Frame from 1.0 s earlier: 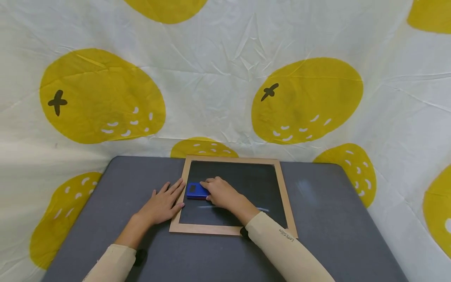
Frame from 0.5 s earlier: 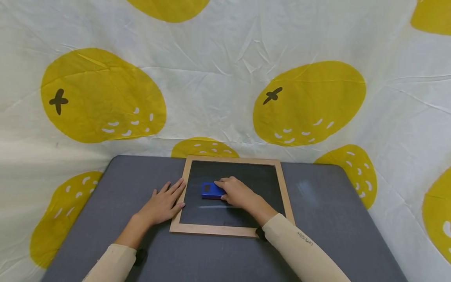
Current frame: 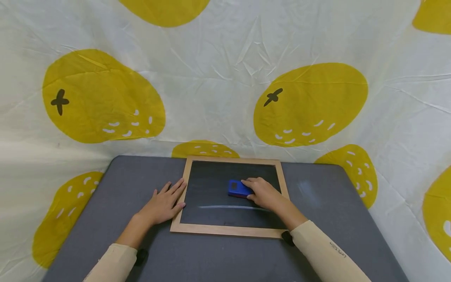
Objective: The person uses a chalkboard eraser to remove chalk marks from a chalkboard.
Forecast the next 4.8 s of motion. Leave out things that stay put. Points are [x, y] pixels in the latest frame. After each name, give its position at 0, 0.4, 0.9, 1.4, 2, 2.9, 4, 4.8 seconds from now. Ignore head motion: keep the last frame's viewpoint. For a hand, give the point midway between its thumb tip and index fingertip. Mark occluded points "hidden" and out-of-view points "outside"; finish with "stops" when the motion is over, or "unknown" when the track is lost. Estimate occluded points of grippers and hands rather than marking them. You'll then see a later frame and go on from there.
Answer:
blue chalkboard eraser: [240, 189] [261, 191] [265, 192] [262, 192] [226, 190] [198, 191] [243, 190] [264, 192]
right hand: [249, 190] [270, 192] [274, 194] [270, 193] [234, 190] [205, 191] [251, 191] [274, 194]

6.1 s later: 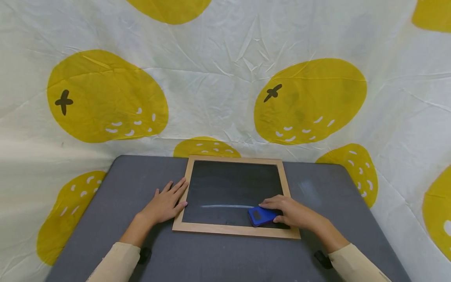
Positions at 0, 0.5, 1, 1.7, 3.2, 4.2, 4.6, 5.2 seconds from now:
blue chalkboard eraser: [262, 215] [243, 211] [221, 208] [195, 206] [256, 199] [257, 200] [232, 200] [196, 203]
right hand: [270, 214] [252, 210] [228, 207] [202, 207] [265, 201] [265, 201] [240, 201] [205, 203]

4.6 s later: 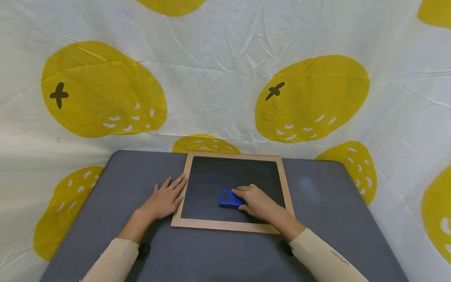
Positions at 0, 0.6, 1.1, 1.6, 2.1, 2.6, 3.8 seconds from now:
blue chalkboard eraser: [231, 199] [195, 201] [196, 201] [218, 196] [251, 194] [263, 193] [265, 191]
right hand: [239, 200] [203, 201] [203, 201] [226, 197] [260, 196] [272, 194] [275, 193]

